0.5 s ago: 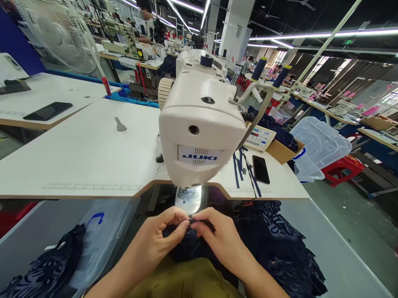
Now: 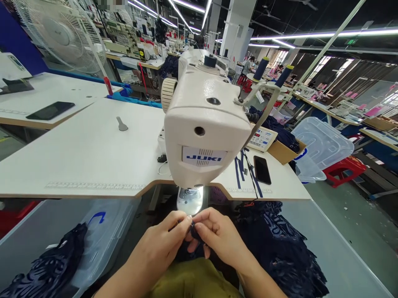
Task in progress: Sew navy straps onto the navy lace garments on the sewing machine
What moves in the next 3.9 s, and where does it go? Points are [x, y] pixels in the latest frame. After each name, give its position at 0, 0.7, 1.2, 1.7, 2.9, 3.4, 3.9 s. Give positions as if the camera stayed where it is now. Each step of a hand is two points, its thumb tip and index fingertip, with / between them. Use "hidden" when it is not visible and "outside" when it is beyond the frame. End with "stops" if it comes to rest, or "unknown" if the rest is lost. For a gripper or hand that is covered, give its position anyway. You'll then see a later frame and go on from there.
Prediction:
navy lace garment with strap: [192, 244] [192, 246] [192, 242] [196, 244] [197, 239] [196, 224] [199, 221]
left hand: [182, 230]/[194, 223] [187, 238]/[191, 247] [186, 235]/[187, 235] [193, 231]/[191, 231] [191, 224]/[191, 214] [181, 223]/[198, 212] [185, 217]/[199, 207]
right hand: [195, 225]/[193, 224] [198, 226]/[198, 230] [203, 217]/[204, 215] [204, 229]/[200, 221] [198, 215]/[199, 214] [198, 199]/[202, 194] [204, 186]/[203, 188]

